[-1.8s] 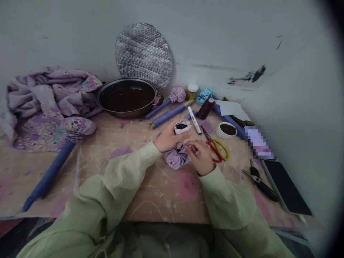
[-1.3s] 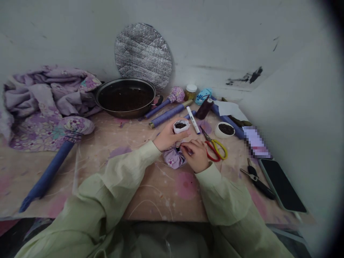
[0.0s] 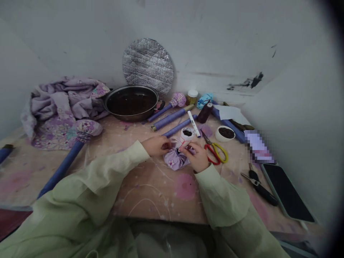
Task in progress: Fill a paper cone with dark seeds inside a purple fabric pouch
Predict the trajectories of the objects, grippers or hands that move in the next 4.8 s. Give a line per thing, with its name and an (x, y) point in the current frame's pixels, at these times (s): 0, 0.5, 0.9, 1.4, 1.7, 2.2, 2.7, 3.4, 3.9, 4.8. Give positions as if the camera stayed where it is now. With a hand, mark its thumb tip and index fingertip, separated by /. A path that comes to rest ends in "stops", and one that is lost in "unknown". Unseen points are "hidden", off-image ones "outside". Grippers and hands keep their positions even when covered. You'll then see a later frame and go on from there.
white paper cone: (187, 137) (187, 136) (186, 136) (185, 137) (186, 136) (186, 137) (185, 136) (186, 137) (186, 137) (198, 133)
left hand: (169, 151)/(171, 150) (168, 152)/(167, 153) (168, 143)/(166, 143) (168, 149)/(166, 147) (169, 145)/(167, 148) (169, 150)/(165, 148) (164, 147)/(165, 149) (162, 151)/(164, 150) (160, 145)/(162, 144) (181, 152)/(183, 152)
right hand: (181, 148)/(181, 145) (181, 149)/(181, 145) (181, 149)/(181, 146) (181, 149)/(180, 146) (181, 149)/(181, 146) (181, 149)/(181, 147) (181, 149)/(181, 147) (181, 149)/(181, 147) (181, 149)/(181, 146) (189, 144)/(190, 143)

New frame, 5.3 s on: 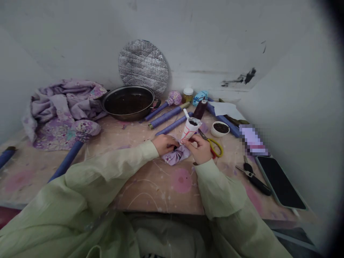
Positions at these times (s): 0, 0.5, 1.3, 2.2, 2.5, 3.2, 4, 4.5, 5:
white paper cone: (191, 128) (191, 129) (182, 132) (183, 132) (182, 132) (182, 133) (183, 133) (183, 132) (187, 122)
purple floral fabric pouch: (176, 155) (176, 155) (171, 152) (171, 152) (171, 152) (171, 153) (175, 156) (174, 156) (175, 147)
left hand: (173, 146)/(179, 148) (175, 146)/(178, 147) (157, 148)/(158, 148) (157, 141)/(156, 141) (158, 140)/(156, 142) (163, 140)/(162, 139) (175, 149)/(174, 148) (175, 149)/(173, 148) (178, 139)/(177, 139)
right hand: (183, 140)/(184, 139) (183, 141)/(183, 140) (176, 144)/(177, 142) (177, 144)/(177, 142) (177, 144)/(177, 142) (177, 144)/(177, 142) (178, 143)/(178, 141) (178, 143)/(178, 141) (180, 134)/(180, 133)

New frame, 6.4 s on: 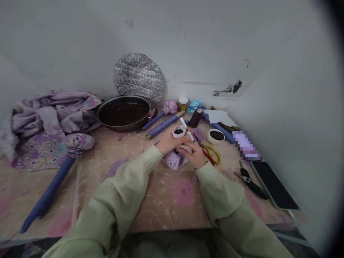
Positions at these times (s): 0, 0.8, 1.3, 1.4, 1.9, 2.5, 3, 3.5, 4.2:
white paper cone: (179, 134) (184, 136) stops
left hand: (194, 139)/(187, 132) (193, 140)/(190, 132) (168, 151)/(171, 151) (170, 153)/(171, 153) (153, 141)/(150, 139) (185, 146)/(186, 133) (187, 142)/(185, 136) (190, 144)/(187, 136) (191, 143)/(186, 135)

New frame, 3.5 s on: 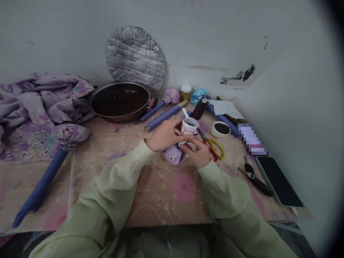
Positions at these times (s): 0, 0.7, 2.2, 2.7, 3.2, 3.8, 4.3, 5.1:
white paper cone: (189, 128) (189, 128) (179, 125) (178, 125) (175, 126) (170, 127) stops
purple floral fabric pouch: (175, 154) (175, 154) (171, 147) (172, 147) (170, 147) stops
left hand: (194, 138)/(190, 129) (195, 137)/(190, 127) (184, 133)/(179, 126) (182, 135)/(178, 129) (179, 135)/(176, 128) (175, 136)/(174, 126) stops
right hand: (180, 145)/(182, 140) (182, 144)/(182, 141) (182, 134)/(179, 133) (179, 163)/(179, 165) (177, 168)/(174, 171) (182, 163)/(178, 165) (180, 166)/(178, 168) (176, 137)/(174, 137)

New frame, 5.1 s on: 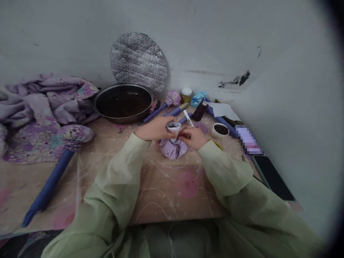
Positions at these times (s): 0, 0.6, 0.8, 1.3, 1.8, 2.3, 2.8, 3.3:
white paper cone: (174, 128) (177, 124) (179, 124) (180, 123) (182, 125) (180, 124) stops
left hand: (177, 136)/(177, 128) (183, 131)/(180, 122) (184, 131)/(181, 122) (187, 132)/(179, 128) (186, 132)/(181, 127) stops
right hand: (179, 138)/(178, 138) (176, 138)/(176, 133) (175, 140)/(177, 134) (176, 140)/(177, 138) (178, 139)/(177, 137) (185, 139)/(182, 131) (188, 144)/(183, 130) (187, 143)/(183, 130)

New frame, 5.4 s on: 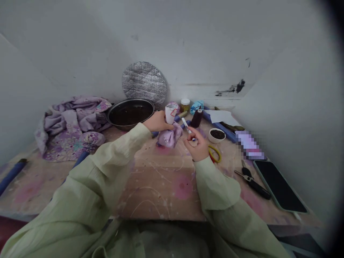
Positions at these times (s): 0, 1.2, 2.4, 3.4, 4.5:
white paper cone: (171, 113) (182, 104) (173, 97) (171, 109) (174, 141)
purple floral fabric pouch: (169, 137) (172, 133) (169, 123) (169, 134) (171, 160)
left hand: (175, 128)/(172, 125) (183, 121)/(175, 115) (174, 113)/(168, 107) (171, 125)/(167, 123) (175, 151)/(175, 146)
right hand: (183, 141)/(184, 126) (164, 153)/(167, 166) unknown

